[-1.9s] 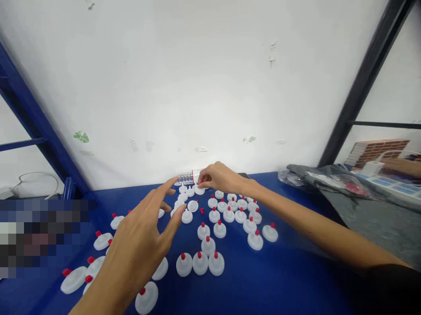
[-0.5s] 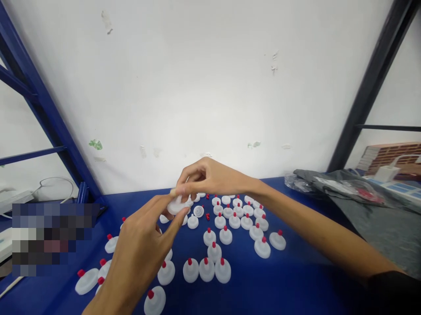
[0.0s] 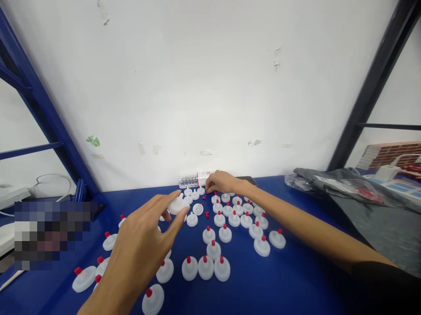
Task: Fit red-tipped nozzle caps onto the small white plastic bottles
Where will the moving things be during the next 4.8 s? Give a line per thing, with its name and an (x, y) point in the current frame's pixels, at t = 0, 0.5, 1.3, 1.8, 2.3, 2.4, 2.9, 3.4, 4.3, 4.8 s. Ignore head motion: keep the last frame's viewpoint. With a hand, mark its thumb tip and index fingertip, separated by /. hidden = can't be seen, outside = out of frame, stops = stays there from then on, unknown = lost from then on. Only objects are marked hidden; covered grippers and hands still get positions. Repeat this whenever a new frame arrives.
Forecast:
white plastic nozzle cap: (177, 206) (179, 207) (177, 210) (179, 212) (205, 188) (211, 188) (214, 192) stops
white plastic nozzle cap: (201, 191) (201, 191) (201, 191) (201, 191) (201, 191) (201, 191) (201, 191) (197, 188) (179, 204) (180, 204)
small red nozzle tip: hidden hidden (181, 196) (179, 201) (204, 182) (210, 183) (212, 186) (214, 189) stops
left hand: (186, 208)/(180, 192) (186, 208)/(181, 195) (188, 209)/(182, 201) (188, 210)/(179, 212) (189, 208)/(180, 191) (188, 208)/(182, 192) (188, 208)/(185, 196) (186, 206)/(181, 189) (185, 207)/(181, 196) (185, 208)/(180, 196)
right hand: (209, 193)/(208, 193) (206, 183)/(203, 183) (185, 202)/(178, 198) (179, 210)/(176, 207) (202, 185)/(201, 182) (209, 186)/(208, 184) (203, 182)/(199, 182) (198, 184)/(197, 184) (204, 203)/(199, 204) (198, 192)/(195, 193)

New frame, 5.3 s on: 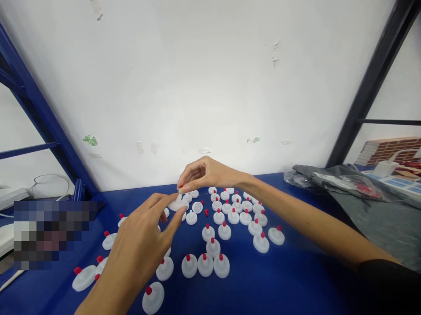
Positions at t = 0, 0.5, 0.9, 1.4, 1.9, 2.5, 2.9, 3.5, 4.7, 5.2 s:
white plastic nozzle cap: (177, 203) (176, 199) (173, 199) (173, 200) (173, 202) (204, 191) (203, 198) (204, 198) hidden hidden
white plastic nozzle cap: (194, 193) (194, 193) (194, 193) (194, 193) (194, 193) (194, 193) (194, 193) (194, 193) (170, 194) (172, 196)
left hand: (185, 206)/(181, 196) (182, 202)/(179, 191) (179, 202)/(176, 190) (180, 202)/(177, 191) (181, 201)/(165, 168) (176, 198)/(170, 175) (177, 199)/(173, 180) (176, 200)/(175, 183) (176, 201)/(170, 185) (177, 201)/(172, 185)
right hand: (184, 193)/(179, 189) (185, 187)/(180, 183) (185, 188)/(177, 190) (182, 185)/(174, 189) (183, 197)/(169, 204) (201, 186)/(200, 192) (204, 190)/(202, 194) (196, 186)/(192, 187) (211, 201)/(210, 205) (210, 210)/(211, 212)

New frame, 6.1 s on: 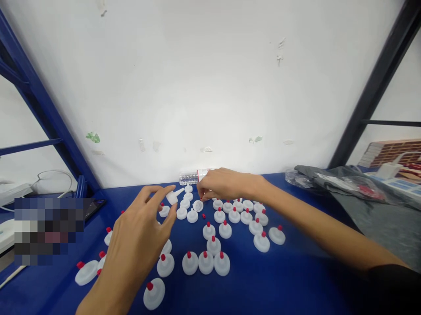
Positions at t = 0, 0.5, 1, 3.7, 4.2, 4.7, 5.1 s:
white plastic nozzle cap: (172, 197) (178, 203) (178, 202) hidden (208, 202) stops
white plastic nozzle cap: (198, 206) (198, 206) (198, 206) (198, 205) (183, 200) (159, 200) (165, 204)
small red nozzle tip: hidden hidden hidden (203, 216) (203, 216) (203, 216) (198, 205)
left hand: (172, 202)/(174, 187) (178, 207)/(182, 195) (178, 206)/(182, 192) unknown
right hand: (205, 198)/(206, 200) (193, 202)/(194, 201) (192, 199)/(194, 200) (199, 207)/(200, 204) (184, 203)/(191, 201) (205, 207)/(205, 210) (209, 212)/(205, 218)

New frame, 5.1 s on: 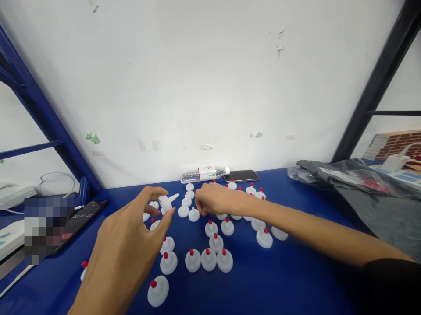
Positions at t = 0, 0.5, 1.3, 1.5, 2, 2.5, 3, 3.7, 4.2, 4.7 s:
white plastic nozzle cap: (165, 203) (168, 202) (172, 197) (183, 194) (206, 213) (206, 216) stops
white plastic nozzle cap: (193, 214) (193, 214) (193, 214) (193, 214) (193, 214) (194, 215) (167, 203) (167, 204) (171, 201) (173, 199)
small red nozzle tip: (199, 202) (191, 187) hidden hidden hidden (206, 210) stops
left hand: (168, 205)/(165, 196) (174, 203)/(169, 192) (182, 196)/(175, 185) (181, 196)/(167, 175) (178, 196)/(169, 177) (178, 198)/(176, 190) (171, 205)/(167, 192) (170, 207)/(168, 189) (175, 204)/(172, 186) (178, 201)/(176, 186)
right hand: (211, 210)/(206, 216) (193, 191)/(193, 193) (182, 191)/(170, 194) (187, 189)/(179, 196) (208, 213)/(204, 217) (192, 209)/(193, 210) (186, 183)/(186, 187) (202, 199)/(196, 204) (178, 191)/(177, 184) (176, 189)/(177, 182)

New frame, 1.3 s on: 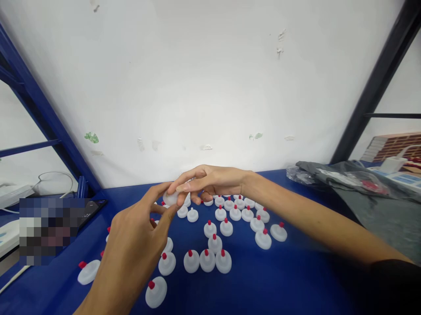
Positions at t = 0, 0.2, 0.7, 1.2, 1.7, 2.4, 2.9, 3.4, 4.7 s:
white plastic nozzle cap: (171, 198) (182, 195) (205, 213) (205, 217) stops
white plastic nozzle cap: (193, 215) (193, 215) (193, 215) (194, 215) (167, 203) (167, 204) (170, 201) (172, 199) (196, 209)
small red nozzle tip: hidden hidden hidden hidden hidden hidden hidden (173, 184) (196, 203)
left hand: (181, 196)/(174, 185) (181, 197)/(166, 175) (177, 197)/(169, 178) (177, 199)/(175, 190) (171, 205)/(166, 192) (169, 207)/(167, 189) (174, 204)/(171, 187) (177, 202)/(175, 187) (168, 200)/(167, 195)
right hand: (181, 191)/(169, 194) (186, 190)/(179, 196) (208, 214)/(203, 218) (191, 210)/(193, 210) (185, 183)/(185, 187) (201, 200)/(195, 204) (177, 191)/(176, 185) (175, 190)/(176, 183) (190, 196)/(192, 194)

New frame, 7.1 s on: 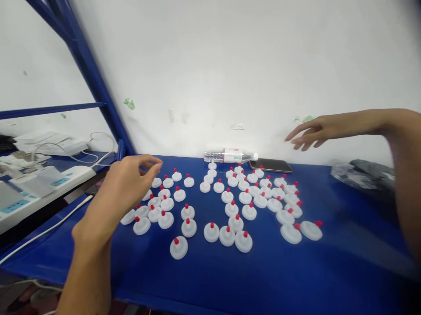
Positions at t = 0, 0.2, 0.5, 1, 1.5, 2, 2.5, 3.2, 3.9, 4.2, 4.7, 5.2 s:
white plastic nozzle cap: (212, 165) (212, 165) (212, 165) (212, 165) (198, 161) (172, 157) (163, 154) (169, 160) (198, 155) (218, 176) stops
white plastic nozzle cap: (209, 179) (209, 179) (209, 179) (209, 179) (209, 179) (209, 179) (209, 179) (209, 179) (209, 179) (209, 179) (208, 176) (178, 161)
left hand: (166, 165)/(166, 166) (165, 166)/(165, 172) (165, 160)/(163, 174) (167, 160)/(166, 172) (184, 162)/(175, 153) (179, 161)/(172, 155) (169, 157)/(161, 151) (180, 165)/(179, 156) (182, 163)/(173, 152) (176, 159)/(175, 159) (178, 161)/(178, 162) (182, 165)/(178, 153)

